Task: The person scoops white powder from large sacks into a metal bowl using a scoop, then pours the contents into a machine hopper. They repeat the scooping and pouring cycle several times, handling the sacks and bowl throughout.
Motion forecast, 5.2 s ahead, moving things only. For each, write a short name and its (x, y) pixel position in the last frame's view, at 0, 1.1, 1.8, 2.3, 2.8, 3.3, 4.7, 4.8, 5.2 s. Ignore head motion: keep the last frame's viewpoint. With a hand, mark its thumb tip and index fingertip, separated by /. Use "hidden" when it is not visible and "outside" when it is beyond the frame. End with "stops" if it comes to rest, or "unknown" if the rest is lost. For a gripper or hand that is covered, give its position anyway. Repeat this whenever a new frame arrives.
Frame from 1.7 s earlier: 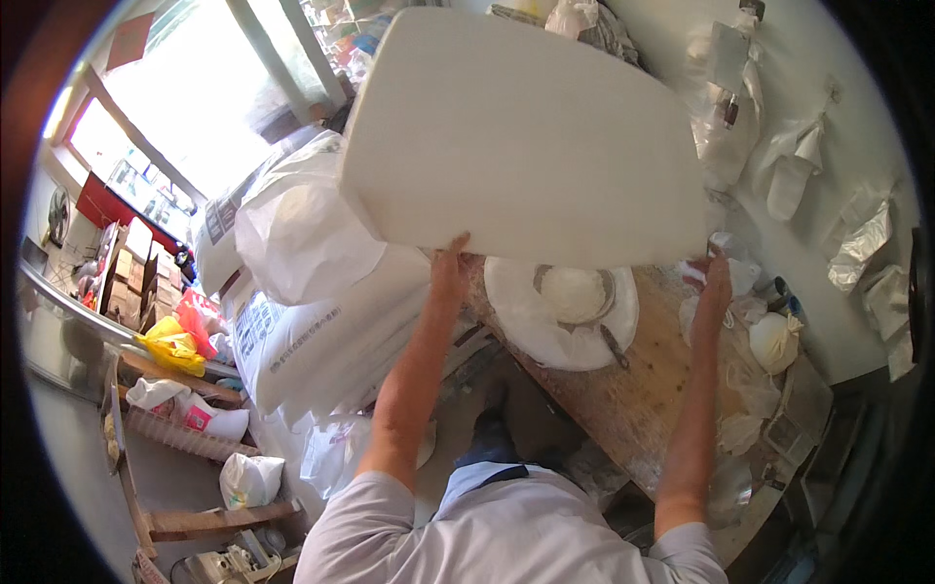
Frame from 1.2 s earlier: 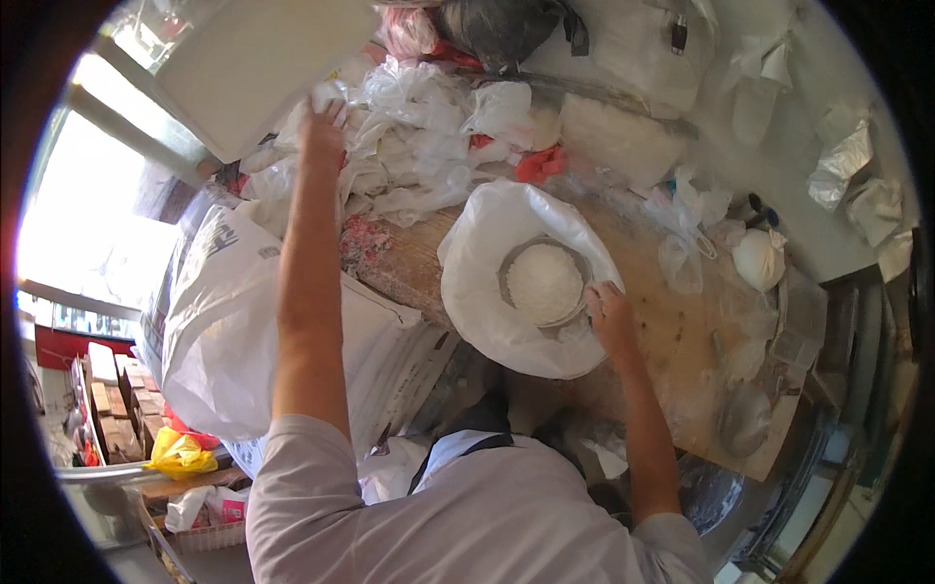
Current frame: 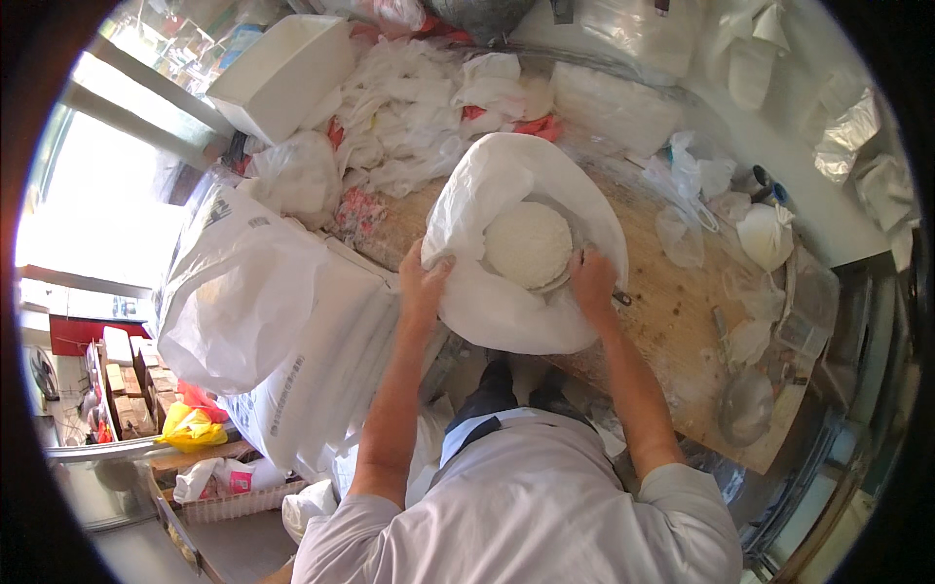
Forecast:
round metal sieve with dark handle: (530, 245) (528, 245) (533, 241) (558, 227) (519, 247) (510, 250) (527, 236) (516, 241) (513, 244)
open white flour sack with rolled rim: (523, 245) (525, 251) (528, 252) (556, 232) (526, 241) (515, 245) (521, 247) stops
left hand: (450, 256)/(443, 239) (432, 243)/(434, 234) (439, 255)/(435, 237) (492, 239)/(467, 217) (441, 241)/(430, 230) (419, 249)/(410, 240) (417, 227)/(422, 219) (415, 227)/(421, 218) (420, 234)/(426, 223)
right hand: (575, 256)/(583, 252) (578, 257)/(586, 263) (583, 252)/(589, 257) (590, 237)/(599, 237) (564, 247)/(573, 252) (558, 248)/(569, 251) (556, 261)/(562, 270) (548, 264)/(556, 273) (556, 261)/(563, 271)

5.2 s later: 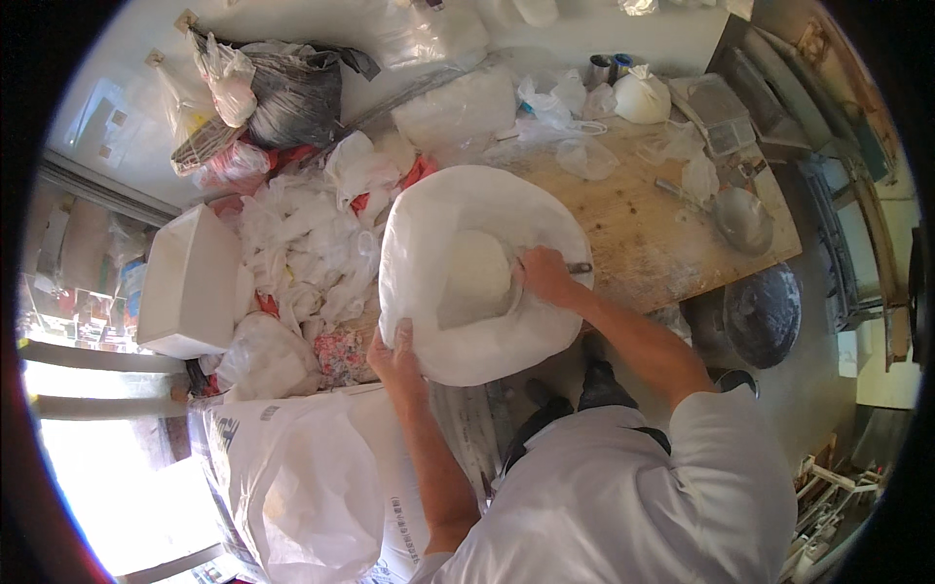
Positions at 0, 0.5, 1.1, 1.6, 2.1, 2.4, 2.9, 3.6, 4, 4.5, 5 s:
round metal sieve with dark handle: (478, 272) (479, 280) (476, 284) (472, 288) (477, 276) (474, 287) (476, 292) (483, 295) (480, 299) (479, 307) (479, 307)
left hand: (406, 320)/(402, 309) (401, 328)/(400, 320) (403, 330)/(404, 321) (401, 336)/(400, 326) (396, 339)/(395, 330) (397, 338)/(392, 328) (398, 338)/(395, 330) (401, 344)/(392, 333) (467, 353)/(430, 347) (461, 341)/(440, 325) (462, 342)/(443, 327)
right hand: (518, 256)/(529, 259) (521, 262)/(532, 265) (523, 253)/(532, 254) (519, 262)/(530, 261) (526, 249)/(540, 255) (524, 255)/(536, 260) (521, 267)/(536, 270) (519, 273)/(535, 276) (523, 293)/(534, 289) (494, 320)/(475, 302) (467, 302)/(454, 295)

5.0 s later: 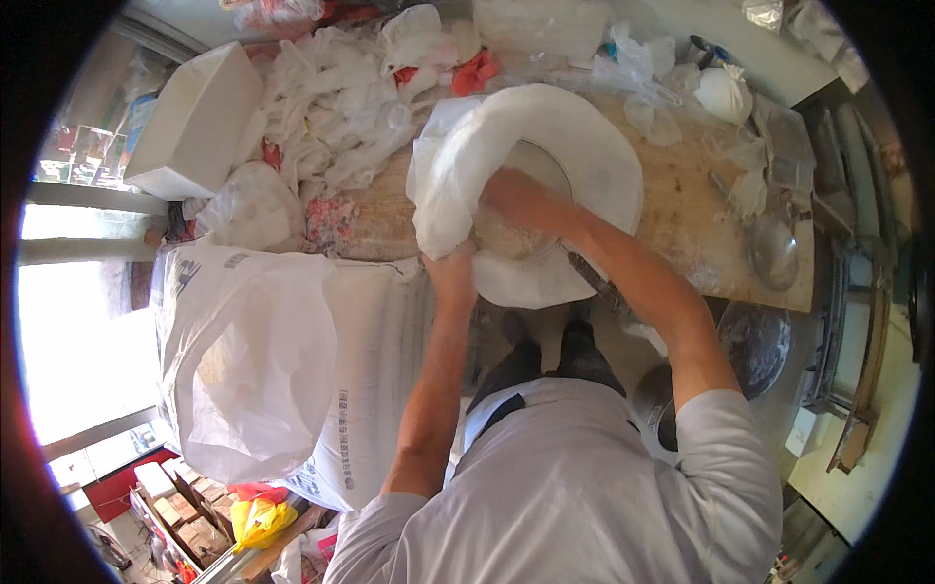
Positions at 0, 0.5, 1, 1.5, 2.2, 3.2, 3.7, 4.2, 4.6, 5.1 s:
round metal sieve with dark handle: (523, 197) (523, 197) (523, 197) (523, 197) (523, 197) (531, 195) (532, 205) (550, 202) (561, 203) (561, 220)
left hand: (470, 242)/(455, 220) (465, 238)/(446, 215) (473, 237)/(458, 216) (472, 244)/(458, 224) (473, 240)/(457, 218) (463, 226)/(451, 212) (461, 231)/(448, 219) (458, 233)/(439, 224) (460, 237)/(445, 229) (461, 245)/(445, 242)
right hand: (489, 203)/(477, 192) (513, 207)/(508, 200) (518, 161)/(505, 150) (527, 253)/(515, 243) (511, 228)/(499, 221) (572, 211)/(584, 216) (577, 216)/(587, 213) (587, 212)/(599, 209) (589, 209)/(597, 199) (583, 213)/(587, 214)

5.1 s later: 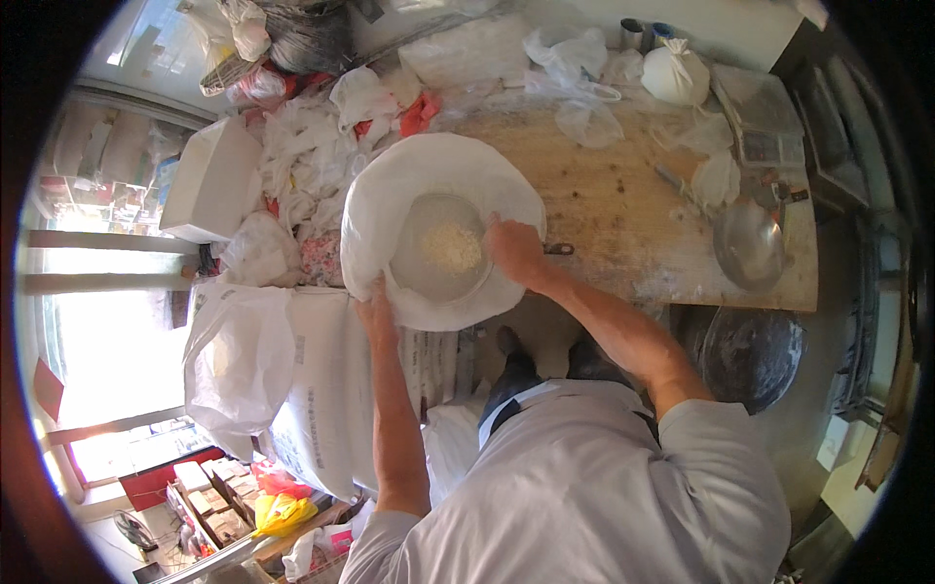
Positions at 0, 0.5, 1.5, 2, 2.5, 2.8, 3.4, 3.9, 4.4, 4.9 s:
round metal sieve with dark handle: (443, 247) (606, 236) (438, 145) (342, 109) (164, 181) hidden hidden hidden hidden hidden
small translucent plastic bag: (565, 55) (565, 55) (565, 55) (565, 55) (565, 55) (565, 55) (565, 55) (565, 55) (564, 42) (603, 113)
left hand: (379, 274)/(376, 271) (349, 303)/(339, 295) (377, 363)/(361, 360) (422, 342)/(422, 332) (405, 359)/(411, 360) (450, 350)/(453, 351) (621, 178)/(612, 181) (603, 118)/(590, 103) (526, 36)/(520, 41) (569, 113)/(565, 123)
right hand: (492, 233)/(500, 233) (662, 253)/(666, 255) (790, 257)/(798, 249) (428, 130)/(431, 136) (199, 256)/(204, 253) (290, 180)/(287, 171) (666, 307)/(669, 310) (647, 324)/(645, 325) (708, 245)/(693, 237) (725, 251)/(717, 247)

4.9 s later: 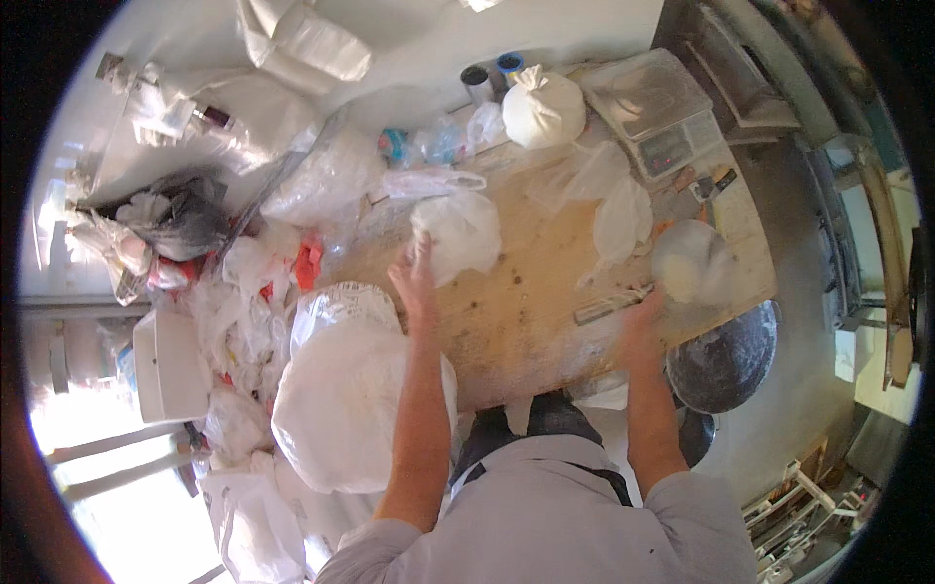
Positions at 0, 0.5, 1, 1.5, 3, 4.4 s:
open white flour sack with rolled rim: (355, 394) (355, 394) (355, 394) (355, 394) (355, 394) (338, 377)
metal bowl-shaped scoop with wrapped handle: (692, 264) (604, 260) (447, 295) (460, 276) (439, 411) (316, 361)
small translucent plastic bag: (456, 234) (455, 275) (437, 279) (445, 284) (387, 149) (387, 149)
left hand: (424, 242)/(428, 250) (422, 316)/(427, 321) (434, 332)/(432, 320) (416, 319)/(430, 316) (431, 463)/(430, 460) (393, 466)/(382, 446)
right hand: (656, 280)/(647, 277) (627, 320)/(621, 333) (487, 319)/(493, 312) (536, 323)/(541, 274) (543, 397)/(508, 357) (361, 337)/(351, 327)

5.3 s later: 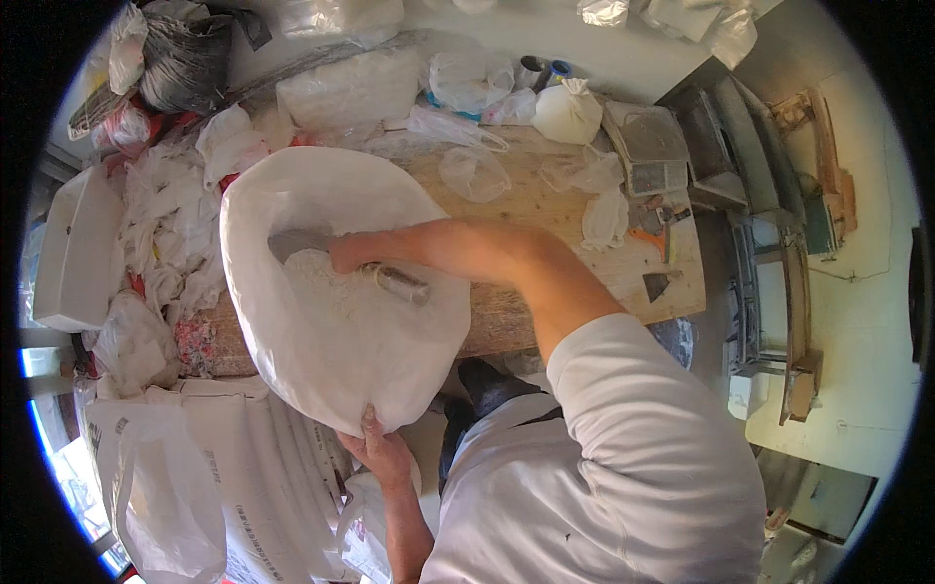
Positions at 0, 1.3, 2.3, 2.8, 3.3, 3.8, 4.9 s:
open white flour sack with rolled rim: (343, 289) (336, 302) (332, 327) (345, 340) (333, 353) (329, 353) hidden
metal bowl-shaped scoop with wrapped handle: (302, 248) (309, 281) (307, 311) (301, 326) (313, 333) (381, 361) (641, 577)
left hand: (369, 410)/(338, 398) (343, 422)/(296, 425) (229, 308)/(216, 304) (242, 322)/(213, 302) (226, 361)/(208, 343) (256, 371)/(222, 346) (503, 423)/(500, 428)
right hand: (344, 268)/(341, 265) (345, 291)/(353, 299) (293, 309)/(298, 322) (332, 339)/(341, 348) (350, 369)/(353, 370) (422, 411)/(418, 412) outside

